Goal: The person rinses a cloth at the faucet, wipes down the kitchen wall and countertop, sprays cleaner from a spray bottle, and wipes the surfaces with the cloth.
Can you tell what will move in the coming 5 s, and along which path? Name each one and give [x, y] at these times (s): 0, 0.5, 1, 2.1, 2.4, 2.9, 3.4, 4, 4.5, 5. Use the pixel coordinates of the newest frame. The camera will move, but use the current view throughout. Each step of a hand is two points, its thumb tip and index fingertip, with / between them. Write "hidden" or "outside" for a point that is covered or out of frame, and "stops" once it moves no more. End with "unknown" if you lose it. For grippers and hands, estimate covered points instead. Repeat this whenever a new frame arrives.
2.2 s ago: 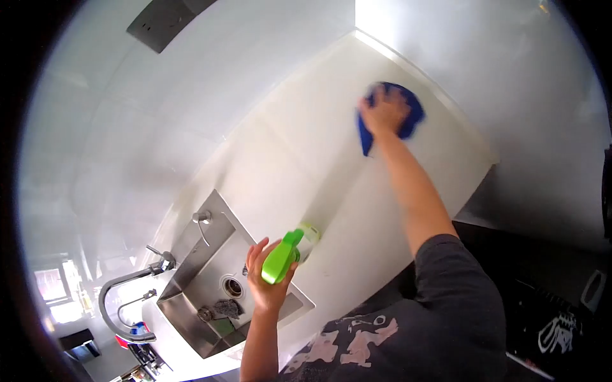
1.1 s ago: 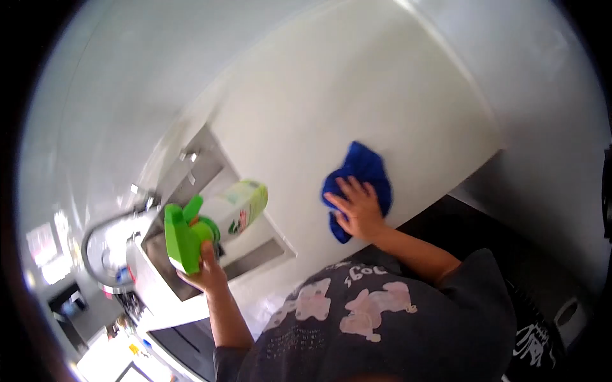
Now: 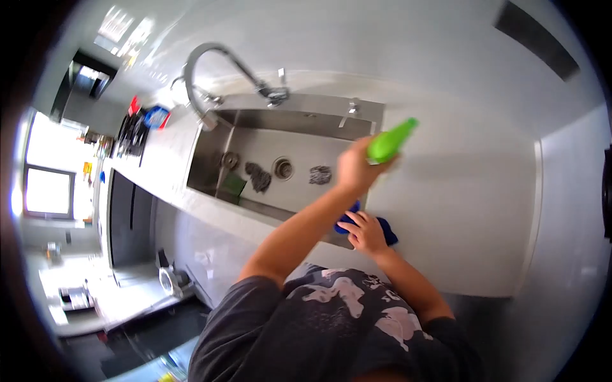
blue cleaning cloth: [365, 223] [365, 244] [213, 204] [181, 183] [209, 127] [168, 169] stops
green and white spray bottle: [384, 148] [421, 160] [416, 159] stops
blue spray bottle with red trigger: [153, 115] [153, 115] [153, 115] [153, 115] [155, 112] [147, 122] [184, 204] [375, 315] [522, 283] [534, 254]
left hand: [394, 157]/[381, 138] [387, 186]/[385, 146] [165, 219]/[163, 212] [139, 152]/[137, 145] [146, 113]/[142, 109] [138, 116]/[139, 112] [167, 218]/[161, 198] [282, 266]/[296, 255] [411, 262]/[417, 254] [440, 249]/[442, 243]
right hand: [350, 233]/[341, 223] [336, 255]/[321, 249] [186, 217]/[179, 216] [150, 184]/[149, 183] [186, 130]/[184, 122] [149, 162]/[150, 145] [154, 215]/[154, 199] [387, 323]/[415, 323] [546, 263]/[552, 256] [554, 227]/[555, 225]

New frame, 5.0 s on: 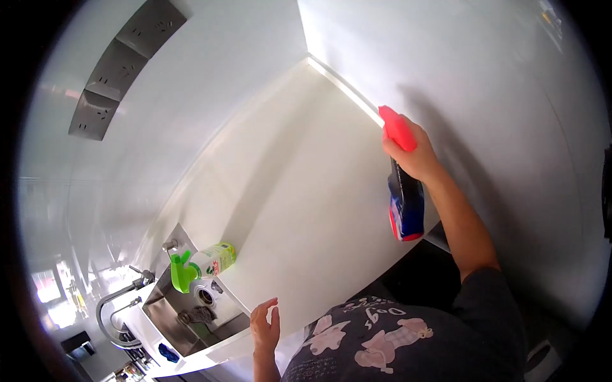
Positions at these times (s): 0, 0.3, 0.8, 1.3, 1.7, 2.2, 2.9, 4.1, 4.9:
blue spray bottle with red trigger: [404, 184] [376, 147] [418, 204] [441, 271] [441, 286] [425, 248] [428, 248] [321, 280] [218, 375]
left hand: [274, 309]/[274, 301] [270, 311]/[270, 305] [267, 312]/[267, 307] [265, 316]/[267, 310] [260, 318]/[262, 313] [255, 327]/[257, 322] [251, 329]/[252, 325] [224, 367]/[223, 363] outside
right hand: [386, 141]/[388, 135] [349, 99]/[352, 95] [397, 159]/[397, 152] [449, 237]/[449, 221] [457, 255]/[458, 243] [429, 215]/[429, 201] [441, 216]/[447, 205] [302, 268]/[287, 241] outside/[195, 377]

